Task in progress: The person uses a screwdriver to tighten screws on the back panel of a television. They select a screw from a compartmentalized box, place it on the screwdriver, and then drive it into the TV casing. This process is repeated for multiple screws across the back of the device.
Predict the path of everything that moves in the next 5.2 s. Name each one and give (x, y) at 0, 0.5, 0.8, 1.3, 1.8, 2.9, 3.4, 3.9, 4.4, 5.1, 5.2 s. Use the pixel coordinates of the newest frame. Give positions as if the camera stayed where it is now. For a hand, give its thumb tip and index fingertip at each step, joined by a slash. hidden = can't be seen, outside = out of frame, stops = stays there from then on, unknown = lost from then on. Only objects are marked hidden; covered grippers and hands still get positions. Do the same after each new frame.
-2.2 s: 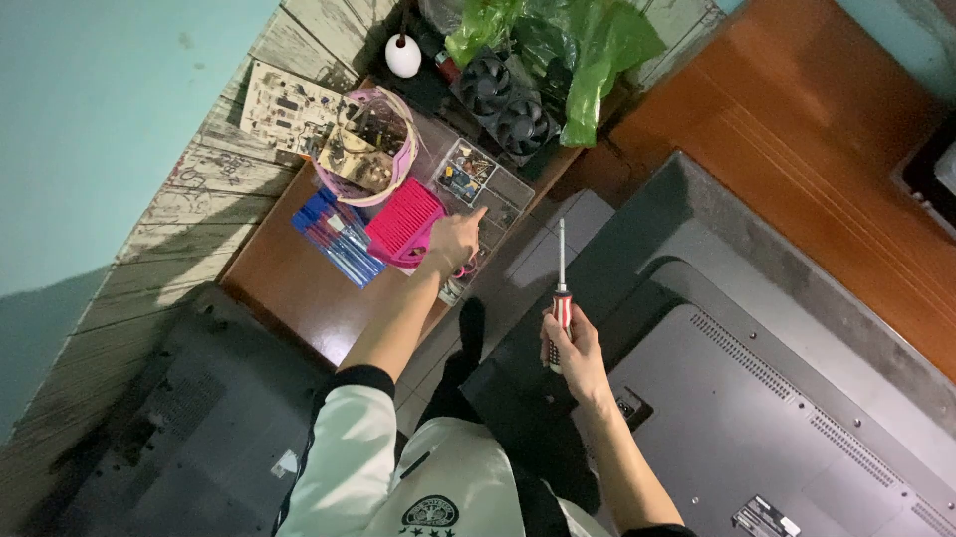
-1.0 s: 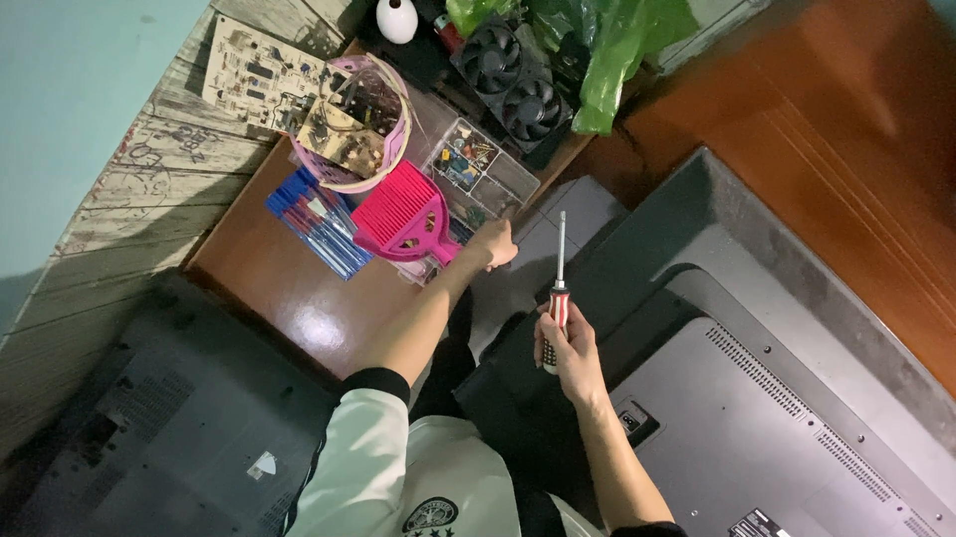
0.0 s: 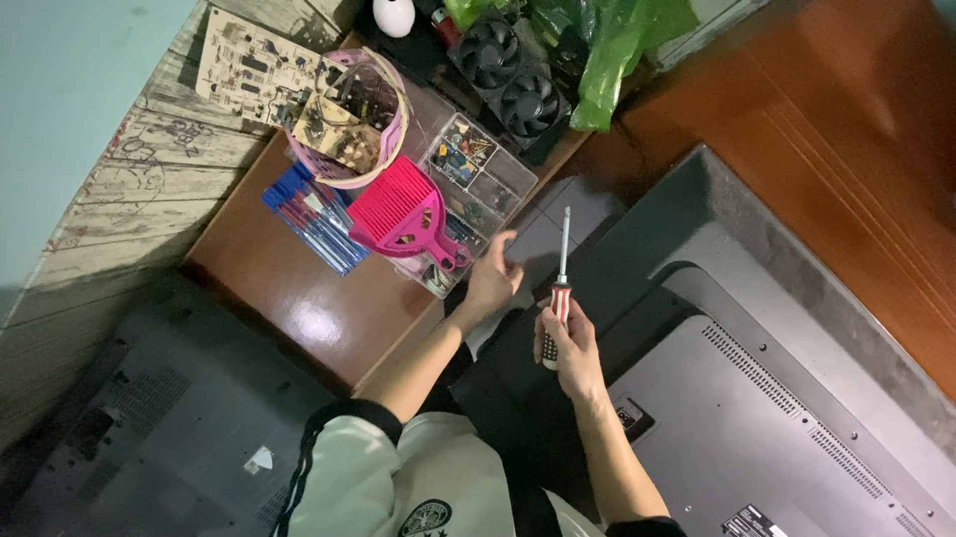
screwdriver with red and white striped handle: (562, 289) (547, 292) (538, 298) (528, 292) (528, 285) (530, 272) (527, 272) (529, 273) (526, 273) (533, 274) (534, 275)
pink mini dustpan and brush set: (399, 212) (399, 212) (400, 212) (385, 229) stops
left hand: (518, 270)/(512, 236) (464, 264)/(458, 266) (461, 249)/(452, 252) (444, 273)/(446, 279) (452, 299)/(450, 309) (476, 216)/(440, 161) (487, 233)/(465, 177) (495, 208)/(463, 161) (489, 217)/(469, 187) (498, 186)/(453, 163) (492, 187)/(455, 167)
right hand: (547, 313)/(539, 307) (533, 317)/(527, 310) (524, 323)/(519, 317) (514, 318)/(508, 313) (515, 309)/(511, 304) (517, 297)/(512, 293) (515, 296)/(508, 293) (517, 298)/(512, 296) (514, 296)/(509, 293) (521, 299)/(514, 295) (523, 299)/(517, 297)

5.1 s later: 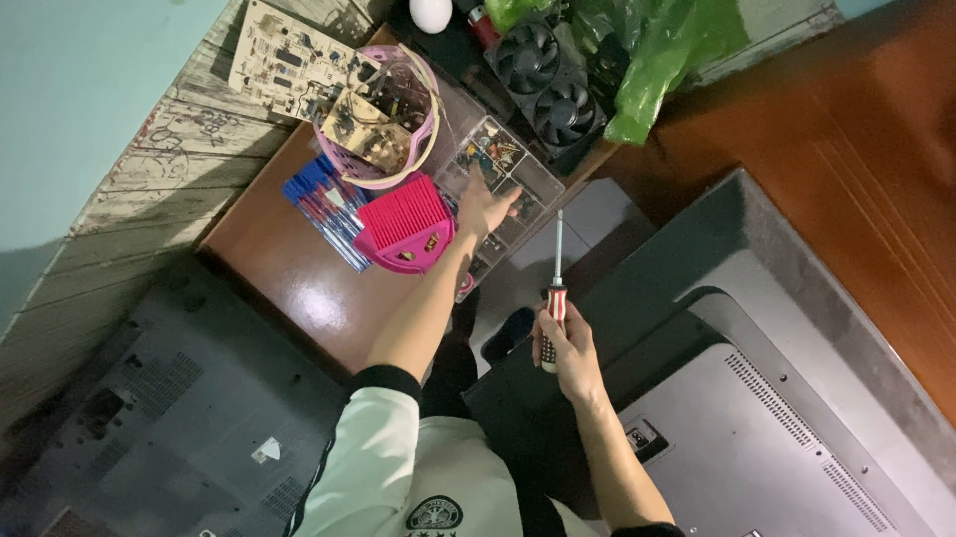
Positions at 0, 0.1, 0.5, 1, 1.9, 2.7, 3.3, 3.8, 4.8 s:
screwdriver with red and white striped handle: (557, 291) (558, 293) (556, 295) (559, 305) (570, 309) (576, 317) (576, 383) (591, 403) (637, 475)
left hand: (523, 194)/(477, 166) (517, 194)/(479, 170) (531, 289)/(525, 275) (536, 307)/(524, 298) (540, 220)/(499, 207) (523, 274)/(519, 299) (500, 281)/(504, 330) (535, 308)/(531, 319) (670, 373)/(673, 342)
right hand: (544, 316)/(536, 311) (546, 317)/(539, 313) (543, 320)/(535, 317) (545, 329)/(538, 322) (556, 333)/(548, 325) (562, 342)/(552, 333) (564, 411)/(550, 397) (577, 429)/(564, 418) (615, 489)/(602, 475)

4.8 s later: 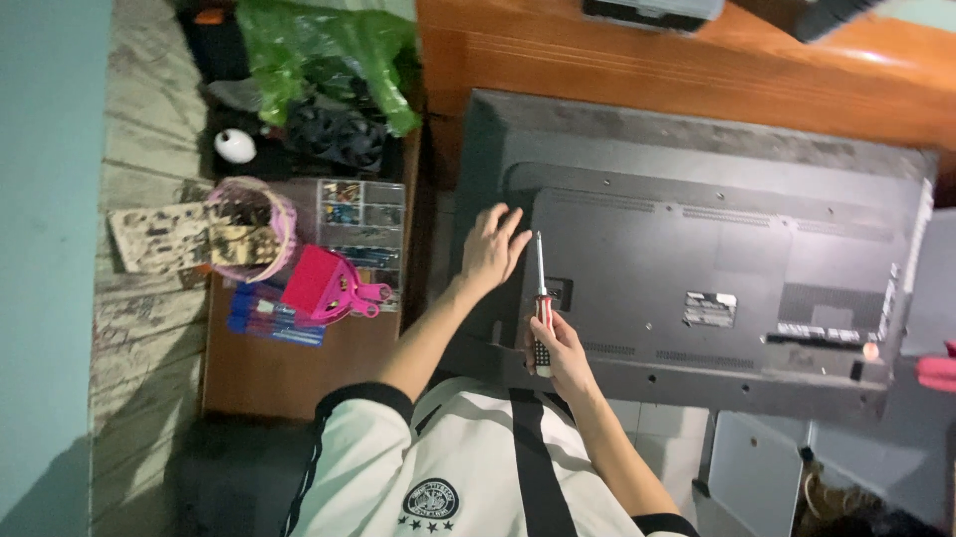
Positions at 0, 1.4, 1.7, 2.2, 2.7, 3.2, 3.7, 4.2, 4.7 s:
screwdriver with red and white striped handle: (542, 303) (678, 345) (694, 351) (737, 373) (742, 384) (759, 389) (768, 395) (769, 394) (756, 396)
left hand: (528, 231)/(519, 212) (616, 206)/(600, 187) (631, 218)/(624, 194) (664, 311)/(666, 307) (686, 321)/(681, 317) (711, 327)/(719, 316) (724, 343)/(725, 337) (772, 328)/(764, 299) (743, 319)/(727, 291)
right hand: (533, 321)/(526, 322) (665, 359)/(656, 358) (681, 365)/(671, 362) (722, 381)/(711, 378) (726, 394)/(716, 390) (740, 400)/(732, 398) (750, 406)/(742, 405) (750, 409)/(743, 405) (739, 412)/(732, 409)

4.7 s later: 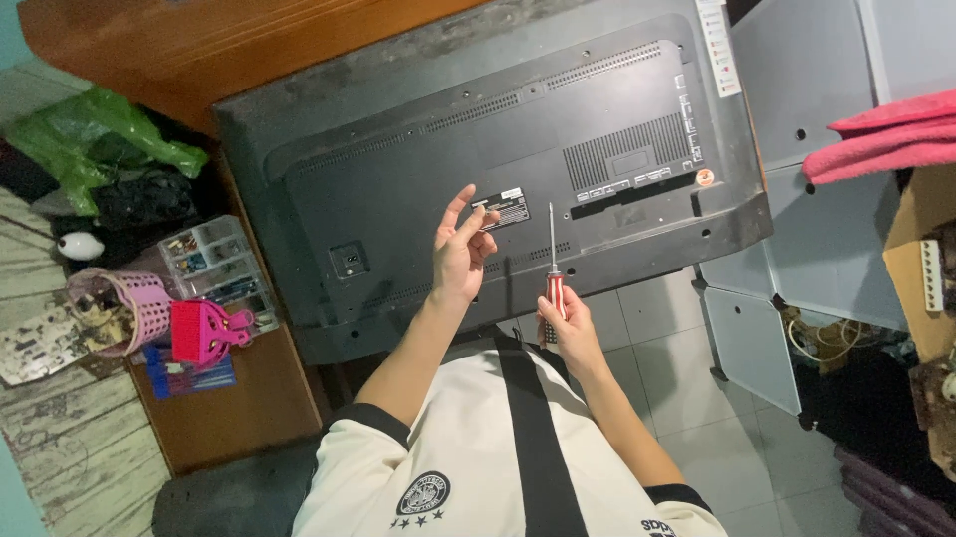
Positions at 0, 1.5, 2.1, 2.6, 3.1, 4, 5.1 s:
screwdriver with red and white striped handle: (554, 277) (371, 300) (373, 294) (355, 298) (354, 298) (347, 300) (326, 291)
left hand: (481, 211)/(472, 189) (335, 283)/(330, 277) (340, 276)/(336, 271) (345, 279)/(341, 275) (338, 281)/(336, 274) (329, 278)/(328, 270) (343, 257)/(342, 251)
right hand: (539, 300)/(538, 300) (389, 325)/(388, 301) (385, 318)/(394, 297) (370, 311)/(372, 296) (367, 309)/(370, 295) (357, 309)/(362, 296) (326, 297)/(335, 284)

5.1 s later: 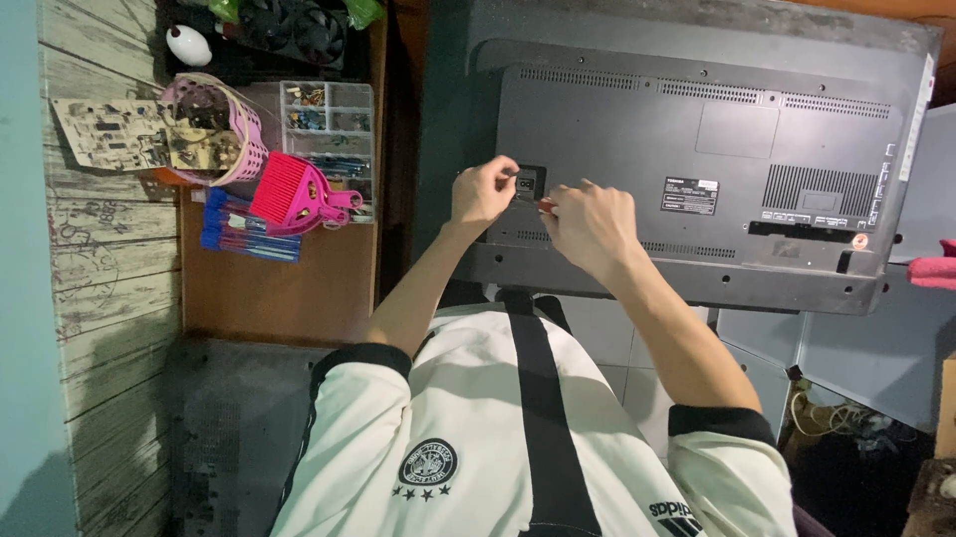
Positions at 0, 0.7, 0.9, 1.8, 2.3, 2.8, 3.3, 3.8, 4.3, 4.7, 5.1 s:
screwdriver with red and white striped handle: (548, 204) (541, 200) (541, 199) (538, 195) (534, 197) (539, 194) (537, 204) (536, 203) (535, 197) (536, 190) (524, 189)
left hand: (510, 179)/(515, 173) (506, 175)/(513, 172) (510, 187)/(515, 182) (543, 203)/(546, 203) (553, 201)/(552, 201) (546, 204)/(548, 199) (540, 208)/(543, 214) (545, 209)/(544, 210) (541, 200)/(548, 203) (534, 203)/(546, 206) (535, 201)/(533, 197)
right hand: (552, 210)/(557, 201) (551, 202)/(569, 215) (551, 193)/(566, 205) (534, 198)/(548, 185) (538, 210)/(553, 191) (521, 207)/(557, 191) (546, 213)/(560, 204) (544, 214)/(555, 195) (547, 205)/(555, 191) (538, 211)/(552, 191) (519, 207)/(544, 192)

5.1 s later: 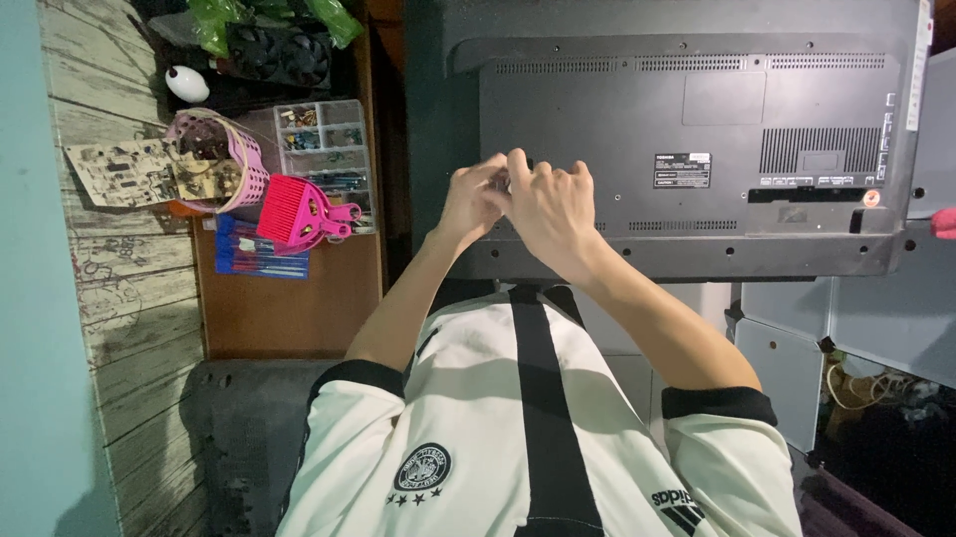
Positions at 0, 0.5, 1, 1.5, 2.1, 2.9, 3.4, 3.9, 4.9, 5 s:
left hand: (517, 192)/(515, 188) (511, 194)/(521, 191) (525, 199)/(526, 183) (504, 203)/(519, 173) (504, 233)/(513, 171) (519, 187)/(518, 168) (521, 193)/(526, 178) (531, 192)/(530, 178) (526, 194)/(525, 187) (511, 198)/(519, 183)
right hand: (498, 198)/(520, 180) (529, 203)/(518, 179) (505, 200)/(526, 178) (506, 200)/(518, 173) (498, 200)/(516, 160) (500, 185)/(511, 159) (517, 191)/(509, 166) (517, 194)/(519, 172) (510, 203)/(515, 181) (513, 206)/(518, 181)

